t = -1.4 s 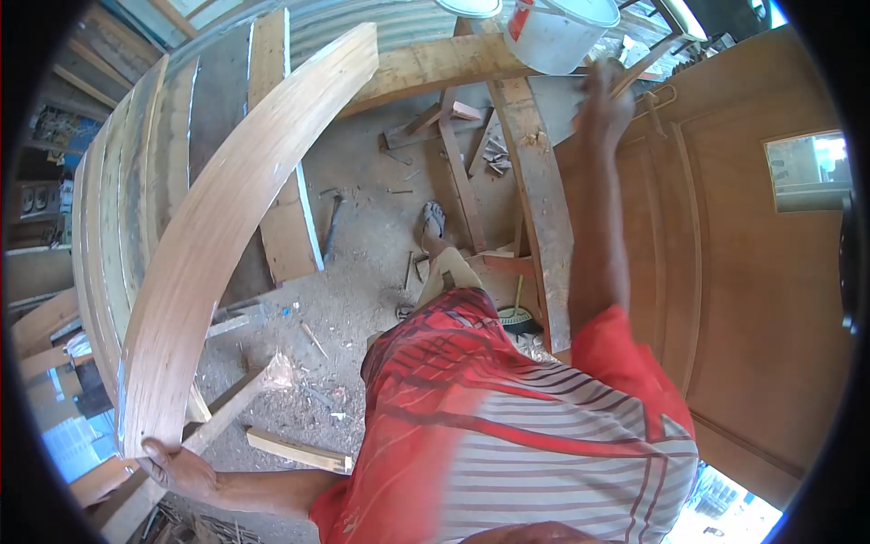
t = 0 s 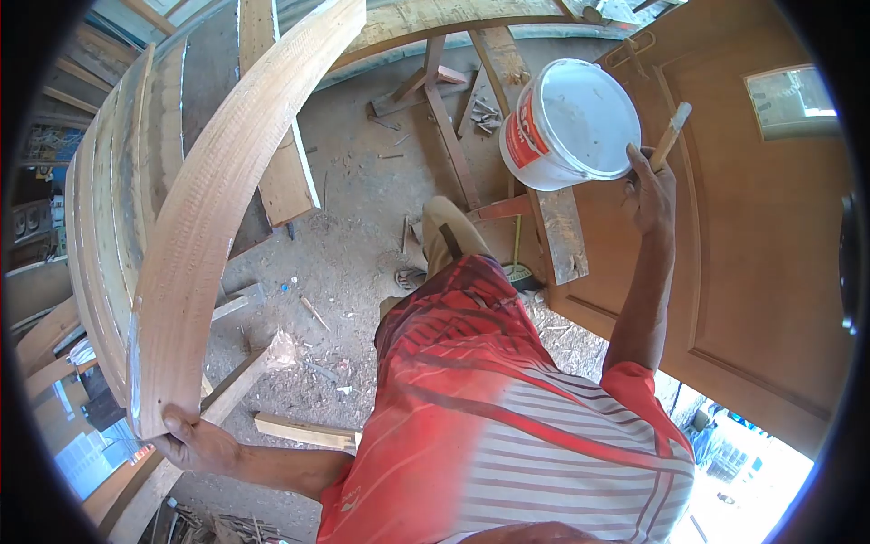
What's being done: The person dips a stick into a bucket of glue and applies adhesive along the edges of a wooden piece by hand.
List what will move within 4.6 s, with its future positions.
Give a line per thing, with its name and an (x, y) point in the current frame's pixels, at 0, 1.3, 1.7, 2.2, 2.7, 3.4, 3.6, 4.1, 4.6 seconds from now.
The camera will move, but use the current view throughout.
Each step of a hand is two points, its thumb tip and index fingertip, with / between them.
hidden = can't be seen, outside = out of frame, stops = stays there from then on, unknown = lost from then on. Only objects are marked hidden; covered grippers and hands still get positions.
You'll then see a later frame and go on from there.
long wooden plank: (211, 197) (279, 220) (285, 256) (281, 286) (284, 242) (363, 283) (369, 293) (373, 279) (411, 289)
white plastic glue bucket: (568, 125) (541, 59) stops
thin wooden glue stick: (667, 140) (625, 33) (459, 105) (364, 68) (290, 123) (343, 355) (336, 372) (349, 410) (444, 273)
left hand: (158, 414)/(141, 401) (290, 456)/(255, 443) (309, 451)/(265, 439) (293, 433)/(259, 427) (280, 428)/(255, 429) (268, 475)/(244, 466) (270, 478)/(248, 467) (252, 476)/(244, 462) (251, 429)/(239, 411)
right hand: (633, 147)/(628, 154) (602, 49)/(600, 64) (438, 137)/(429, 155) (353, 88)/(334, 58) (350, 119)/(325, 111) (374, 325)/(368, 310) (374, 339)/(371, 331) (406, 364)/(403, 357) (486, 275)/(480, 249)

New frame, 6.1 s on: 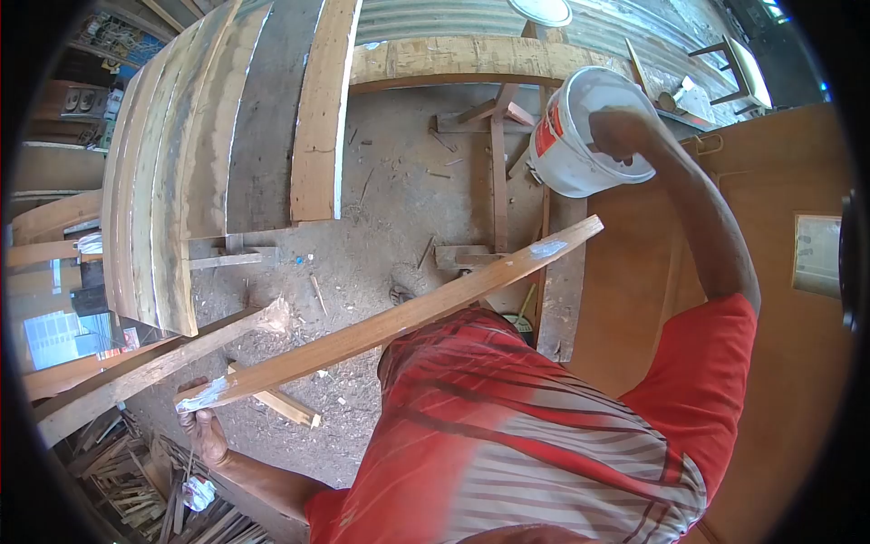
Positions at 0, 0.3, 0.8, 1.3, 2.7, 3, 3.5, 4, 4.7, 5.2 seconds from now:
long wooden plank: (401, 318) (410, 316) (386, 300) (294, 362) (327, 510) (340, 518) (348, 522) (357, 499) (335, 502) (322, 492)
thin wooden glue stick: hidden (628, 123) (598, 286) (330, 404) (308, 523) (324, 542) (384, 534) (377, 519) (329, 515) (320, 512)
left hand: (200, 414)/(190, 387) (196, 414)/(185, 386) (194, 395)/(185, 367) (213, 394)/(195, 372) (298, 502)/(268, 479) (319, 512)/(289, 492) (325, 506)/(304, 486) (321, 496)/(304, 479) (314, 496)/(298, 484) (306, 486)/(292, 472)
right hand: (610, 150)/(616, 149) (649, 127)/(656, 142) (602, 316)/(601, 282) (353, 431)/(335, 406) (325, 535)/(324, 506) outside/(348, 530) (387, 543)/(393, 520) (400, 532)/(391, 522) (358, 531)/(343, 525) (343, 528)/(328, 521)

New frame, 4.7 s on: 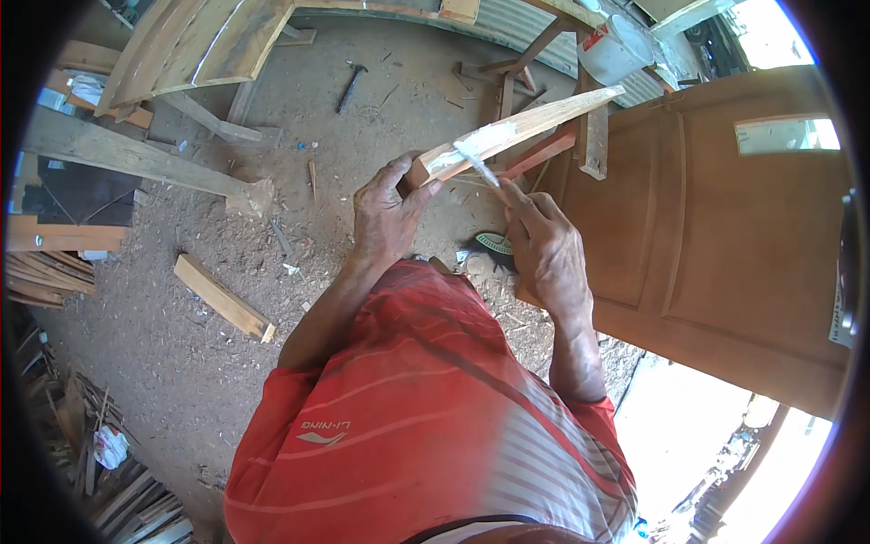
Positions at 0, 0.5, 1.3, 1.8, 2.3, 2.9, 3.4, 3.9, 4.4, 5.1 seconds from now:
long wooden plank: (519, 128) (503, 116) (491, 103) (491, 104) (489, 101) (492, 97) (486, 99) (483, 99) (483, 93) (477, 89)
thin wooden glue stick: (487, 174) (488, 151) (428, 156) (424, 139) (432, 139) (436, 127) (494, 107) (415, 132) (418, 138) (462, 106)
left hand: (435, 184)/(421, 156) (423, 172)/(413, 145) (417, 158)/(408, 131) (414, 157)/(407, 130) (416, 155)/(406, 126) (414, 151)/(407, 124) (412, 152)/(405, 126) (411, 150)/(403, 124) (408, 144)/(404, 118) (400, 142)/(394, 117)
right hand: (521, 210)/(515, 179) (504, 199)/(499, 165) (466, 203)/(458, 163) (459, 194)/(450, 153) (465, 193)/(456, 152) (468, 176)/(465, 141) (511, 152)/(511, 125) (447, 184)/(438, 147) (454, 196)/(438, 148) (487, 156)/(480, 119)

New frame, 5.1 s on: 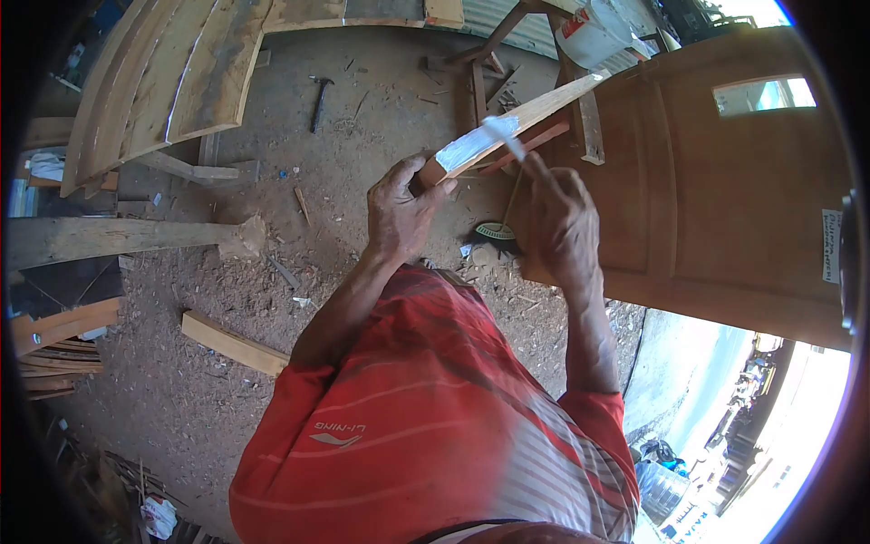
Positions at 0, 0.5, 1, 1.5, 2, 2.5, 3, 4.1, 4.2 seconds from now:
long wooden plank: (517, 120) (503, 108) (506, 98) (506, 91) (506, 120) (508, 119) (504, 120) (503, 93) (505, 92)
thin wooden glue stick: (511, 143) (533, 107) (492, 57) (571, 29) (598, 22) (613, 24) (628, 27) (584, 85) (590, 84)
left hand: (446, 182)/(432, 155) (422, 163)/(407, 143) (379, 160)/(370, 156) (379, 131)/(360, 120) (385, 147)/(364, 132) (389, 137)/(373, 122) (391, 143)/(364, 139) (381, 137)/(360, 118) (385, 136)/(365, 115)
right hand: (542, 191)/(532, 156) (556, 149)/(552, 119) (523, 104)/(520, 102) outside (610, 21)/(610, 23) (599, 37)/(598, 37) (640, 31)/(639, 38) (603, 111)/(598, 93) (606, 111)/(603, 94)

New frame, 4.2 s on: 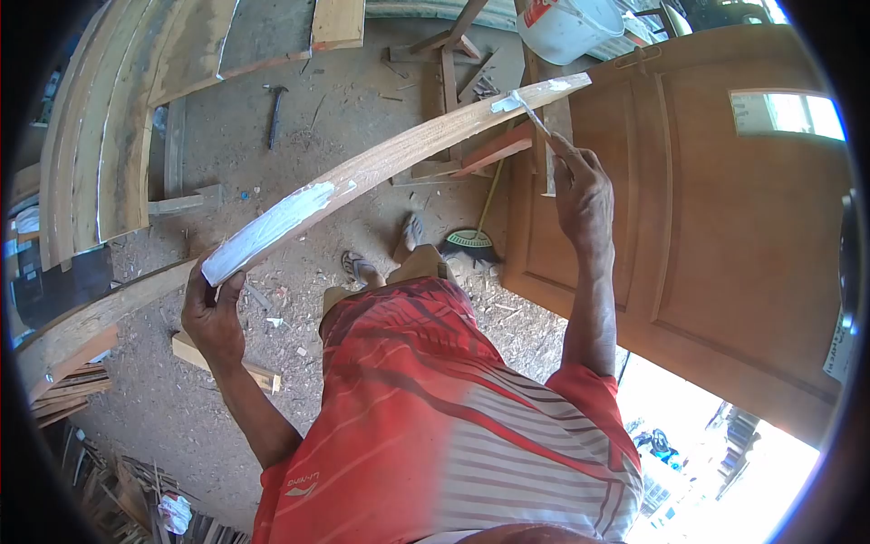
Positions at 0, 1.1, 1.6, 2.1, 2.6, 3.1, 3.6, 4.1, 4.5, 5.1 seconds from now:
long wooden plank: (398, 152) (391, 162) (400, 160) (406, 171) (383, 187) (371, 187) (374, 177) (374, 175) (384, 167) (401, 156)
thin wooden glue stick: (536, 120) (498, 143) (535, 125) (483, 141) (453, 161) (462, 163) (471, 169) (488, 144) (485, 145) (436, 179)
left hand: (235, 274)/(214, 249) (244, 282)/(219, 259) (242, 286)/(220, 263) (252, 305)/(232, 283) (252, 300)/(233, 278) (247, 292)/(229, 269) (242, 282)/(226, 261) stops
right hand: (560, 163)/(556, 136) (532, 191)/(523, 160) (525, 161)/(528, 146) (472, 186)/(476, 178) (476, 219)/(472, 185) (476, 214)/(474, 194) (500, 219)/(494, 182) (517, 203)/(509, 165) (516, 198)/(507, 162) (482, 228)/(472, 188)

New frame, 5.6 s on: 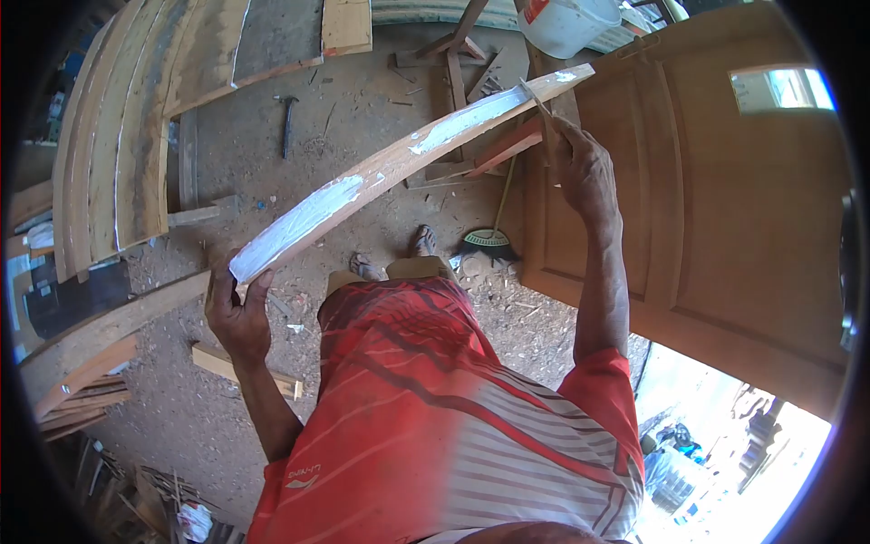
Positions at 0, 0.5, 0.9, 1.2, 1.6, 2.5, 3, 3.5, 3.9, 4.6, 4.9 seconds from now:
long wooden plank: (415, 150) (396, 156) (382, 160) (376, 161) (382, 162) (365, 163) (350, 175) (333, 197) (323, 212) (368, 176) (369, 169)
thin wooden glue stick: (538, 106) (469, 137) (415, 163) (382, 181) (401, 167) (389, 183) (367, 170) (265, 273) (289, 251) (426, 159) (409, 191)
right hand: (565, 135)/(558, 117) (508, 182)/(496, 151) (453, 221)/(433, 180) (428, 237)/(404, 202) (441, 228)/(423, 188) (419, 242)/(410, 204) (410, 228)/(394, 190) (318, 317)/(288, 278) (337, 309)/(298, 274) (462, 206)/(451, 174) (446, 232)/(445, 215)

